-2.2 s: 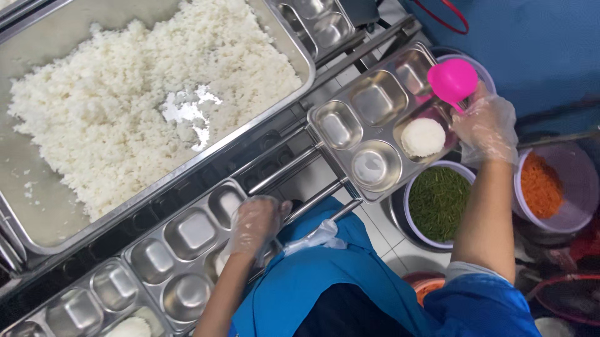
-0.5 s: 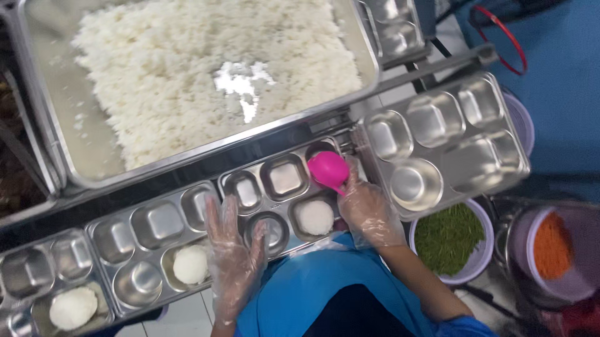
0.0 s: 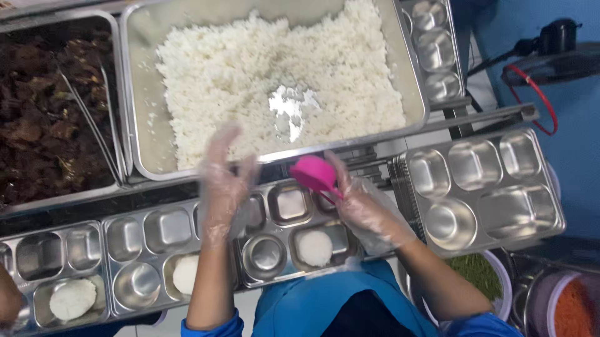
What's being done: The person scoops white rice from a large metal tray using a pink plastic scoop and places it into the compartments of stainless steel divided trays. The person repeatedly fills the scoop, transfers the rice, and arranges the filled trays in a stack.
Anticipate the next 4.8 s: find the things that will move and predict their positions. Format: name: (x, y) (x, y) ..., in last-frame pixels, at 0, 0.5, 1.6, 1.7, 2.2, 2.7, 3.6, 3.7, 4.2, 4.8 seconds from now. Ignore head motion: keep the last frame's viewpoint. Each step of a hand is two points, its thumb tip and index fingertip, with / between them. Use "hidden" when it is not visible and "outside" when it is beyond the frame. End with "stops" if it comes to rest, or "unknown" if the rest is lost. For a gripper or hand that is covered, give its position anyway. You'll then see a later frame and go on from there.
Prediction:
pink plastic scoop: (313, 173) (283, 34) (274, 109) (271, 78) (269, 95) (259, 54) (259, 53) (258, 51) (306, 33) (598, 178)
steel divided tray: (296, 227) (296, 227) (296, 227) (296, 227) (296, 227) (296, 227) (296, 227) (296, 227) (296, 227) (300, 213)
left hand: (260, 158)/(239, 131) (239, 112)/(218, 84) (268, 62)/(254, 44) (255, 41)/(248, 29) (243, 14)/outside (248, 33)/(243, 19) (224, 26)/(250, 18) (236, 30)/(248, 22) (241, 108)/(240, 100) (370, 209)/(369, 205)
right hand: (326, 190)/(332, 153) (273, 46)/(287, 20) (261, 50)/(240, 68) (264, 31)/(236, 46) (249, 36)/(249, 44) (256, 29)/(243, 41) (252, 40)/(249, 50) (249, 40)/(248, 45) (312, 34)/(295, 33) (573, 218)/(577, 192)

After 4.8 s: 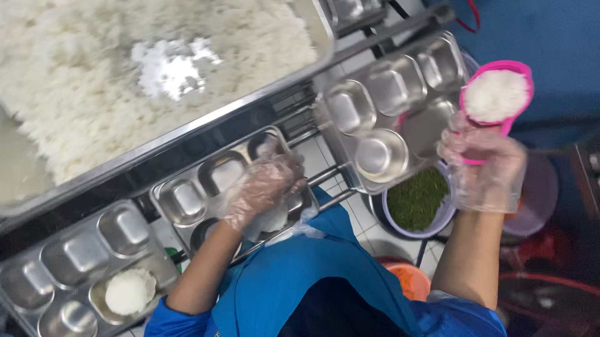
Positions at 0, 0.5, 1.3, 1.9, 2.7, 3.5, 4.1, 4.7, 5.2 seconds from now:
pink plastic scoop: (496, 95) (514, 85) (501, 83) (502, 109) (221, 58) (138, 99) (145, 91) (149, 65) (85, 5)
steel divided tray: (232, 198) (225, 196) (157, 249) (93, 285) (65, 281) stops
steel divided tray: (398, 112) (398, 112) (430, 101) (391, 118) (228, 203) stops
left hand: (298, 178)/(297, 174) (302, 173)/(289, 176) (243, 202)/(228, 212) (187, 208)/(178, 199) (45, 119)/(24, 110) (41, 103)/(29, 102) (92, 16)/outside outside outside
right hand: (478, 142)/(480, 114) (497, 122)/(552, 84) (475, 125)/(485, 122) (459, 148)/(465, 134) (231, 84)/(236, 42) (132, 118)/(137, 104) (79, 48)/(59, 10) (96, 23)/outside outside

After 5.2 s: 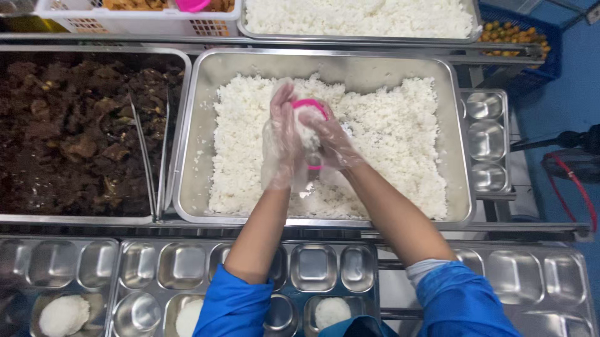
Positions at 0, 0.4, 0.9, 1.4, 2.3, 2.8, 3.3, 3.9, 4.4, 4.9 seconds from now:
pink plastic scoop: (308, 120) (309, 174) (307, 119) (315, 124) (312, 121) (310, 168) (303, 125) (422, 165) outside outside
left hand: (300, 106)/(295, 87) (301, 101)/(301, 111) (304, 106)/(310, 92) (305, 103)/(307, 103) (297, 106)/(310, 101) (306, 105)/(301, 114) (290, 96)/(298, 110) (297, 135)/(303, 125) (444, 242)/(435, 224) (453, 300)/(447, 289)
right hand: (305, 117)/(307, 103) (310, 114)/(299, 113) (311, 113)/(311, 102) (307, 113)/(307, 105) (311, 107)/(310, 100) (314, 107)/(288, 113) (309, 110)/(304, 111) (445, 172)/(407, 158) outside outside

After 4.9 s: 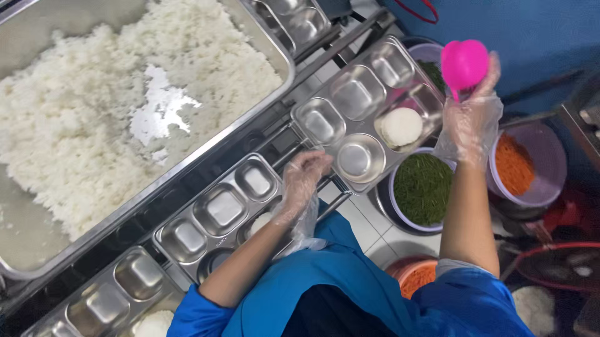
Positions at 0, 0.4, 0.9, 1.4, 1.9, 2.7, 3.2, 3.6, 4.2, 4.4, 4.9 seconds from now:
pink plastic scoop: (465, 65) (444, 68) (437, 84) (356, 145) (273, 190) (43, 89) (147, 151) (132, 129) (140, 125) (135, 134) (98, 97)
steel divided tray: (225, 225) (225, 225) (225, 225) (191, 264) (77, 332) stops
steel divided tray: (369, 114) (375, 116) (379, 120) (311, 178) (241, 227) (221, 234) stops
left hand: (327, 159)/(323, 154) (332, 154)/(333, 152) (319, 151)/(331, 147) (242, 205)/(269, 199) (189, 258)/(184, 269) (30, 175)/(3, 173) (40, 171)/(24, 173) (100, 112)/(21, 81) (26, 57)/outside outside/(41, 63) (45, 52)/(56, 38)
right hand: (454, 91)/(498, 53) (440, 93)/(467, 61) (428, 128)/(448, 88) (359, 170)/(366, 119) (286, 208)/(283, 171) (29, 71)/(20, 76) (146, 165)/(151, 156) (99, 141)/(71, 78) (79, 61)/(82, 65) (70, 81)/(76, 81) (63, 54)/(72, 76)

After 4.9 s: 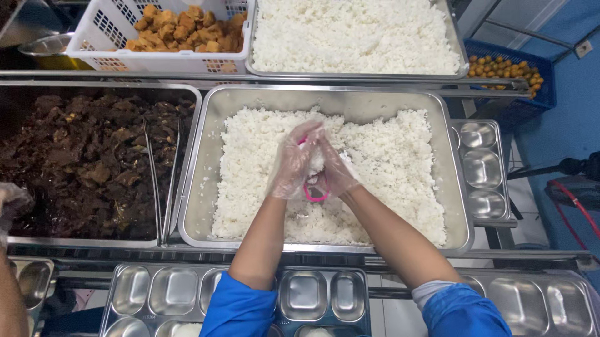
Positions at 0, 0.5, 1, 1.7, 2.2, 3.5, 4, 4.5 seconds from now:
pink plastic scoop: (312, 161) (311, 149) (311, 166) (319, 144) (303, 149) (318, 149) (550, 259) outside
left hand: (320, 131)/(321, 119) (288, 120)/(297, 105) (282, 128)/(317, 140) (309, 129)/(321, 121) (275, 118)/(292, 141) (283, 141)/(282, 132) (358, 200)/(343, 188) (378, 218)/(364, 192)
right hand: (321, 132)/(305, 138) (312, 138)/(310, 133) (306, 143)/(305, 137) (327, 127)/(313, 133) (302, 146)/(317, 133) (325, 143)/(311, 147) (571, 308)/(523, 267) outside

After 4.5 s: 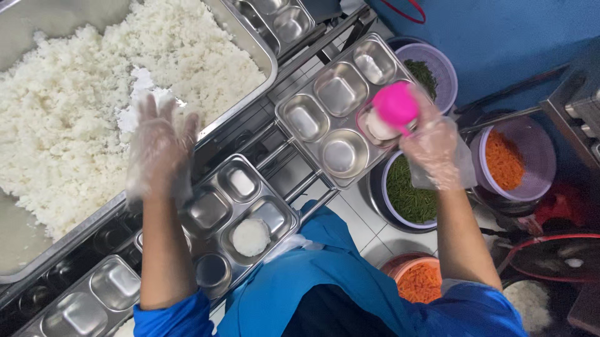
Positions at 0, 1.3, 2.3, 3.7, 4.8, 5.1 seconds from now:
pink plastic scoop: (396, 106) (456, 46) (262, 194) (118, 163) (132, 139) (88, 109)
steel divided tray: (352, 110) (387, 102) (232, 231) (225, 230) stops
left hand: (193, 116)/(170, 101) (258, 224)/(258, 206) (199, 273)/(175, 271) (50, 180)/(27, 184) (61, 89)/(38, 65) (39, 79)/(9, 62)
right hand: (398, 123)/(411, 83) (433, 95)/(457, 75) (273, 212)/(271, 174) (114, 182)/(104, 167) (61, 84)/(62, 91) (51, 89)/(64, 94)

